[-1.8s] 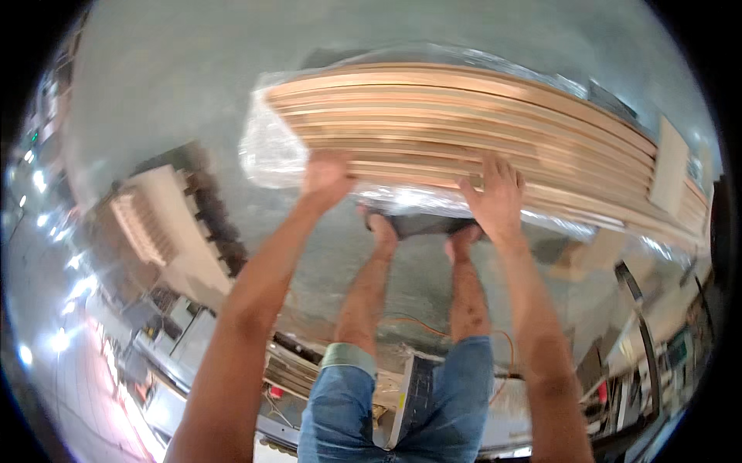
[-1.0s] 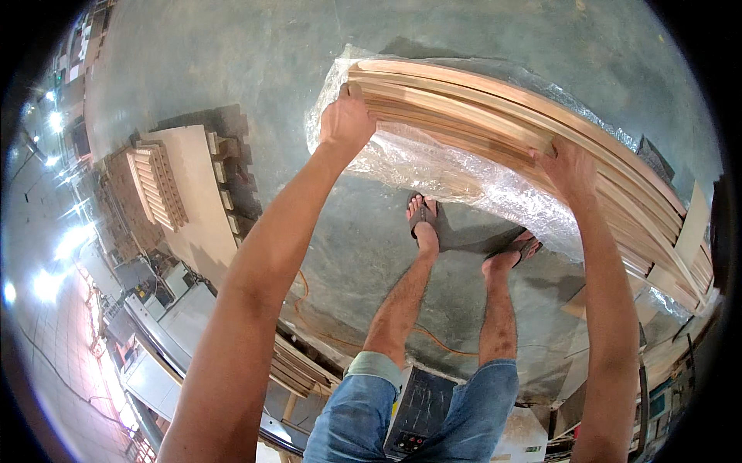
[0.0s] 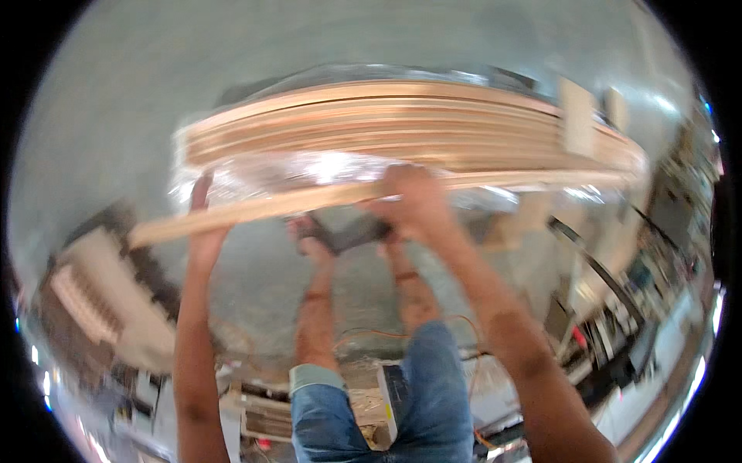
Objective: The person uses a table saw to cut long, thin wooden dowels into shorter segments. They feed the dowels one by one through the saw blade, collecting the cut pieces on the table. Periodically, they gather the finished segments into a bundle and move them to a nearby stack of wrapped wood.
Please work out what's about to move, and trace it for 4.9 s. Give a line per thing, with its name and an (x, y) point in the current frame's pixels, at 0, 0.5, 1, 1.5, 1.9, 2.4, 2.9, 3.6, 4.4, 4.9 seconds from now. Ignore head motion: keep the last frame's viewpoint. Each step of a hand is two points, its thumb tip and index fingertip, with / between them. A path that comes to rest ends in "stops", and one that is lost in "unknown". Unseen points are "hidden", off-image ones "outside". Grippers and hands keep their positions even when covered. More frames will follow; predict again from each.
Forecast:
long wooden dowel: (429, 183) (460, 293) (517, 338) (645, 390) (599, 460) outside outside (508, 458) (506, 437) (512, 431)
left hand: (224, 209)/(204, 180) (126, 386)/(131, 368) (97, 369)/(98, 361) outside outside outside outside (530, 457)/(533, 452) (532, 422)/(536, 418) (536, 419)/(541, 414)
right hand: (361, 209)/(385, 191) (348, 359)/(348, 344) (419, 401)/(430, 386) outside outside outside outside outside (474, 452)/(475, 451) (482, 443)/(483, 441)

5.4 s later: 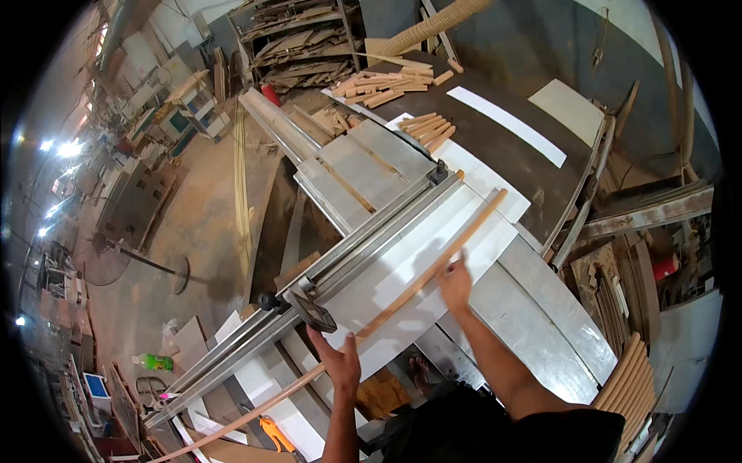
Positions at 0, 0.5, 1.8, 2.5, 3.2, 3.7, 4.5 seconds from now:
long wooden dowel: (336, 359) (342, 333) (330, 307) (331, 304) (328, 294) (325, 292) (321, 286)
sliding saw table with metal fence: (296, 307) (296, 307) (296, 307) (296, 307) (312, 291) (309, 291) (304, 283)
metal flip stop: (311, 311) (285, 260) (277, 250) stops
left hand: (348, 333)/(308, 322) (335, 297)/(302, 272) (365, 281)/(343, 257) (366, 279)/(343, 258) (360, 273)/(336, 253) (356, 270)/(331, 251) (351, 263)/(327, 247)
right hand: (437, 269)/(456, 255) (433, 240)/(457, 229) (424, 221)/(439, 217) (433, 211)/(449, 205) (427, 207)/(443, 200) (421, 203)/(438, 197) (415, 198)/(432, 193)

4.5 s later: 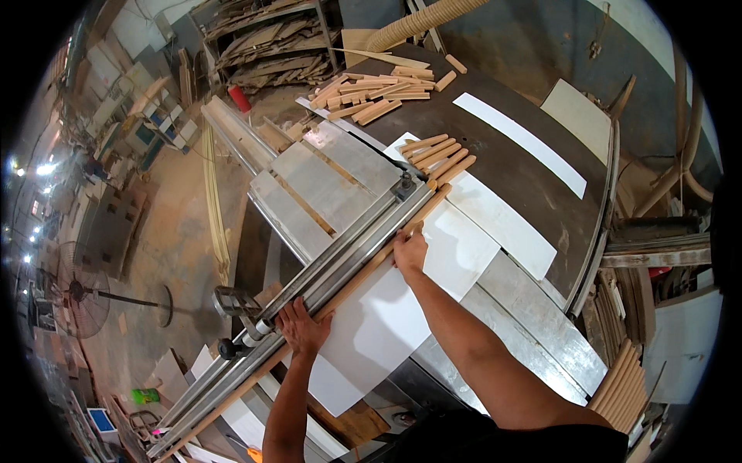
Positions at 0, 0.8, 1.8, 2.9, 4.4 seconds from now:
long wooden dowel: (298, 340) (292, 334) (294, 349) (311, 399) (311, 399)
orange air blow gun: (255, 456) (255, 456) (255, 456) outside (506, 234)
sliding saw table with metal fence: (281, 326) (275, 326) (274, 337) (270, 346) (270, 346)
left hand: (330, 314)/(300, 298) (326, 307)/(298, 295) (345, 308)/(317, 292) outside (451, 444)/(444, 432)
right hand: (401, 231)/(420, 222) (397, 227)/(415, 217) (421, 229)/(428, 220) (419, 399)/(419, 383) (507, 229)/(500, 245)

